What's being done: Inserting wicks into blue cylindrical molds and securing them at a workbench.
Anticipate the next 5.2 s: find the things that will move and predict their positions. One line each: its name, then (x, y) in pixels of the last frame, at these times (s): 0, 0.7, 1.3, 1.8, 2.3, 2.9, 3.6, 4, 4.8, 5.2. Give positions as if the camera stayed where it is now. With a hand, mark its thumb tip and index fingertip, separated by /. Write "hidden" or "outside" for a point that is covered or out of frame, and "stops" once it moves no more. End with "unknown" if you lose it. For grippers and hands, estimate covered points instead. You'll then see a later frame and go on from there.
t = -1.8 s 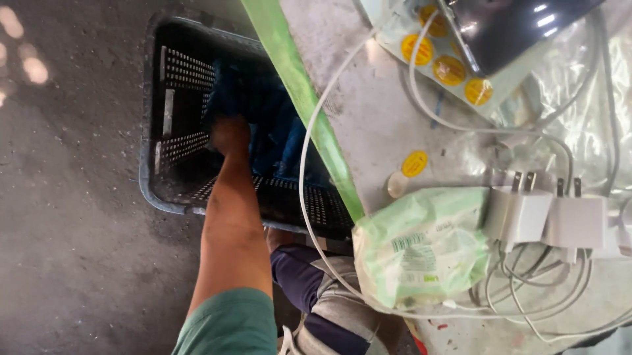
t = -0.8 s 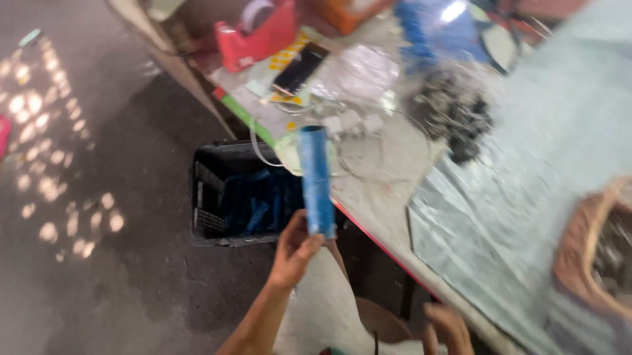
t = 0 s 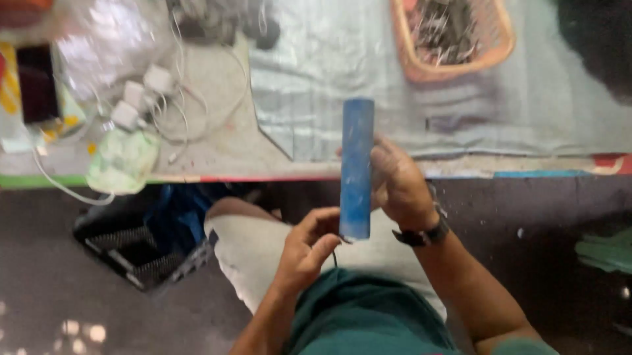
blue cylindrical mold: (357, 169) (368, 182) (364, 180) (336, 122) (389, 164) (382, 159) (359, 108) stops
black round plug with white wick: hidden hidden hidden hidden hidden hidden hidden hidden (247, 53) (281, 177)
left hand: (337, 236)/(343, 214) (368, 217)/(347, 183) (342, 223)/(335, 191) (358, 125)/(334, 100) (398, 170)/(371, 149) (390, 167)/(358, 142) (367, 118)/(346, 101) (302, 94)/(287, 104) (272, 66)/(238, 35) (298, 194)/(277, 164)
right hand: (372, 150)/(350, 143) (386, 171)/(368, 165) (383, 172)/(375, 172) (390, 182)/(382, 176) (418, 170)/(421, 151) (413, 168)/(413, 168) (366, 134)/(373, 101) (370, 130)/(382, 96) (407, 176)/(406, 154) (416, 139)/(409, 126)

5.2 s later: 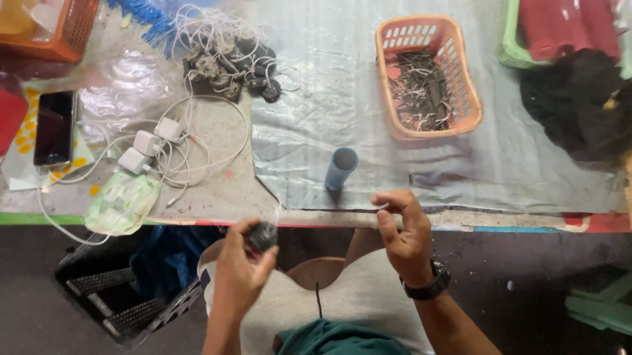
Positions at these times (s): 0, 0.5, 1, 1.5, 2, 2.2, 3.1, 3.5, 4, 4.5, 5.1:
black round plug with white wick: (262, 237) (324, 245) (346, 189) (293, 58) (343, 102) (343, 119) (322, 140) (323, 140) (320, 150) (334, 150) (324, 152)
left hand: (277, 253)/(259, 224) (334, 258)/(325, 224) (360, 229)/(367, 154) (340, 111)/(300, 24) (380, 156)/(348, 80) (372, 166)/(353, 116) (349, 167)/(323, 110) (341, 169)/(323, 115) (328, 175)/(318, 128) (333, 168)/(330, 134) (335, 175)/(322, 135)
right hand: (382, 211)/(377, 198) (337, 256)/(328, 229) (365, 216)/(360, 186) (371, 183)/(372, 184) (350, 146)/(357, 136) (344, 155)/(346, 145) (345, 167)/(350, 150) (340, 166)/(349, 166) (339, 167)/(341, 161) (343, 172)/(345, 151) (342, 167)/(345, 148)

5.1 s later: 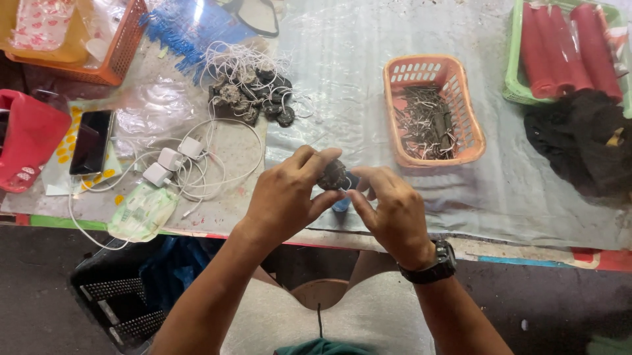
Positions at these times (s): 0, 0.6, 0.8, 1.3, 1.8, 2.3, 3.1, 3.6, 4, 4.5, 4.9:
blue cylindrical mold: (346, 195) (341, 201) (343, 200) (346, 198) (346, 199) (413, 176) (409, 199) (405, 202) (390, 198) (379, 207) (347, 228)
black round plug with white wick: (333, 175) (339, 169) (340, 173) (347, 180) (345, 184) (387, 188) (374, 223) (371, 224) (338, 214) hidden hidden
left hand: (342, 196)/(332, 159) (345, 186)/(341, 149) (344, 189)/(337, 156) (354, 199)/(349, 166) (355, 200)/(353, 170) (323, 208)/(310, 180) (353, 230)/(356, 229) (346, 228)/(355, 224) (332, 205)/(323, 204) (340, 211)/(335, 219) (338, 216)/(334, 221)
right hand: (349, 189)/(352, 172) (348, 189)/(351, 185) (348, 192)/(351, 181) (351, 197)/(367, 162) (346, 198)/(347, 175) (443, 165)/(437, 161) (439, 186)/(419, 172) (435, 189)/(419, 175) (433, 192)/(431, 182) (404, 194)/(396, 198) (380, 228)/(380, 210)

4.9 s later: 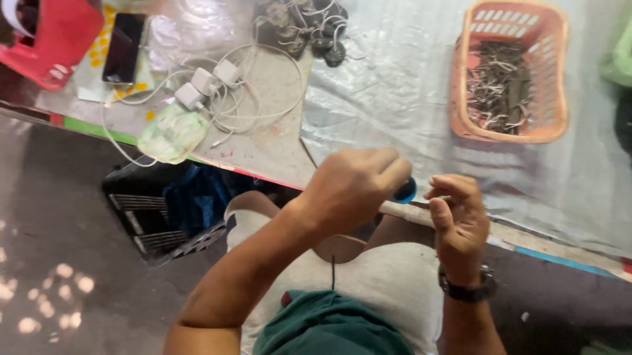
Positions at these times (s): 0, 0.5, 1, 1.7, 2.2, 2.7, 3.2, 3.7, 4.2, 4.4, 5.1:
blue cylindrical mold: (403, 190) (465, 171) (529, 169) (534, 166) (527, 168) (509, 168) (498, 170) (484, 176) (482, 178) (483, 178) (472, 177)
metal nail: hidden hidden hidden hidden (531, 64) (522, 103) (511, 155) (495, 164) (490, 166) (490, 168) (472, 176)
left hand: (397, 174)/(392, 179) (476, 189)/(464, 195) (535, 100)/(528, 105) (511, 77)/(516, 73) (513, 64)/(521, 62) (533, 139)/(525, 145) (490, 166)/(495, 159) (477, 171)/(473, 175) (474, 174)/(468, 180) (475, 173)/(468, 180) (459, 170)/(444, 173)
right hand: (434, 197)/(437, 177) (473, 189)/(478, 188) (542, 183)/(544, 183) (545, 181)/(545, 181) (541, 180)/(543, 178) (527, 162)/(522, 163) (517, 163)/(514, 163) (510, 164)/(505, 168) (508, 166)/(505, 171) (507, 166)/(505, 172) (479, 170)/(482, 172)

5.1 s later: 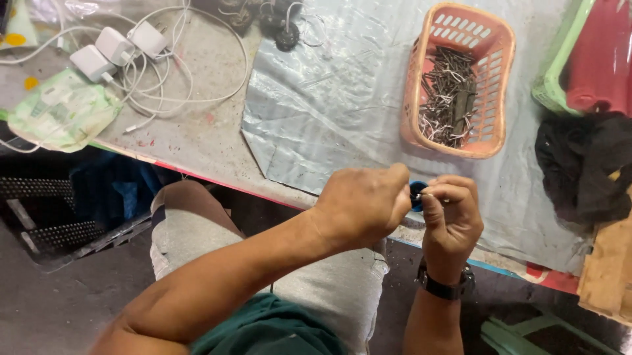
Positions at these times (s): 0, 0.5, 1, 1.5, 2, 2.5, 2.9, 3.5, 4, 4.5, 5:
blue cylindrical mold: (417, 195) (413, 195) (413, 197) (408, 201) (416, 194) (420, 185) (412, 185) (395, 190) (396, 200) (388, 197) (393, 198)
metal nail: (417, 195) (414, 197) (416, 199) (411, 202) (416, 195) (418, 187) (421, 186) (419, 196) (413, 212) (405, 212) (416, 215)
left hand: (405, 189)/(390, 189) (400, 192)/(386, 191) (397, 188)/(385, 196) (393, 207)/(389, 227) (396, 202)/(401, 216) (397, 187)/(399, 204) (404, 197)/(406, 213) (409, 217)/(401, 223) (398, 219)/(383, 236) (395, 215)/(373, 234) (403, 226)/(377, 239)
right hand: (424, 189)/(427, 191) (504, 210)/(499, 209) (400, 210)/(426, 180) (394, 215)/(422, 189) (406, 204)/(423, 176) (412, 197)/(425, 170) (413, 201)/(426, 176) (396, 208)/(419, 194) (422, 212)/(429, 197) (414, 209)/(413, 212) (425, 214)/(421, 220)

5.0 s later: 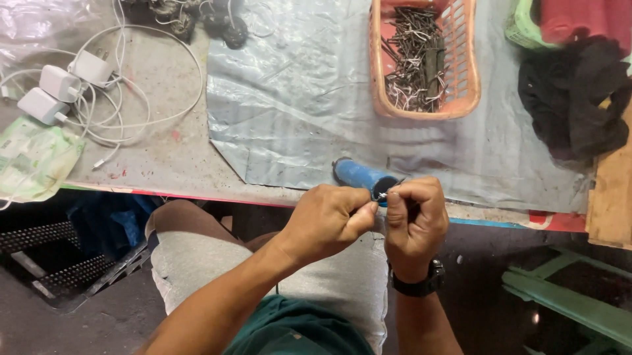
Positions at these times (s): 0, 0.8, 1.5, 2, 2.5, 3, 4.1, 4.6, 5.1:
blue cylindrical mold: (363, 177) (371, 178) (424, 182) (442, 210) (454, 201) (463, 198) (524, 99) (499, 107) hidden
black round plug with white wick: (341, 169) (350, 164) (346, 182) (352, 202) (359, 199) (366, 199) hidden (502, 148) hidden
metal nail: (389, 190) (372, 194) (497, 198) (528, 216) (518, 219) (522, 218) hidden hidden hidden
left hand: (378, 204)/(357, 222) (363, 210)/(342, 221) (319, 202)/(305, 152) (369, 224)/(366, 170) (367, 223)/(368, 175) (371, 223)/(371, 174) (304, 205)/(300, 169) (304, 217)/(304, 190) (230, 235)/(230, 213)
right hand: (396, 188)/(395, 195) (351, 200)/(368, 170) (475, 186)/(458, 164) (446, 210)/(422, 177) (440, 209)/(417, 183) (438, 211)/(423, 187) (511, 94)/(526, 101) (354, 193)/(342, 190) unknown

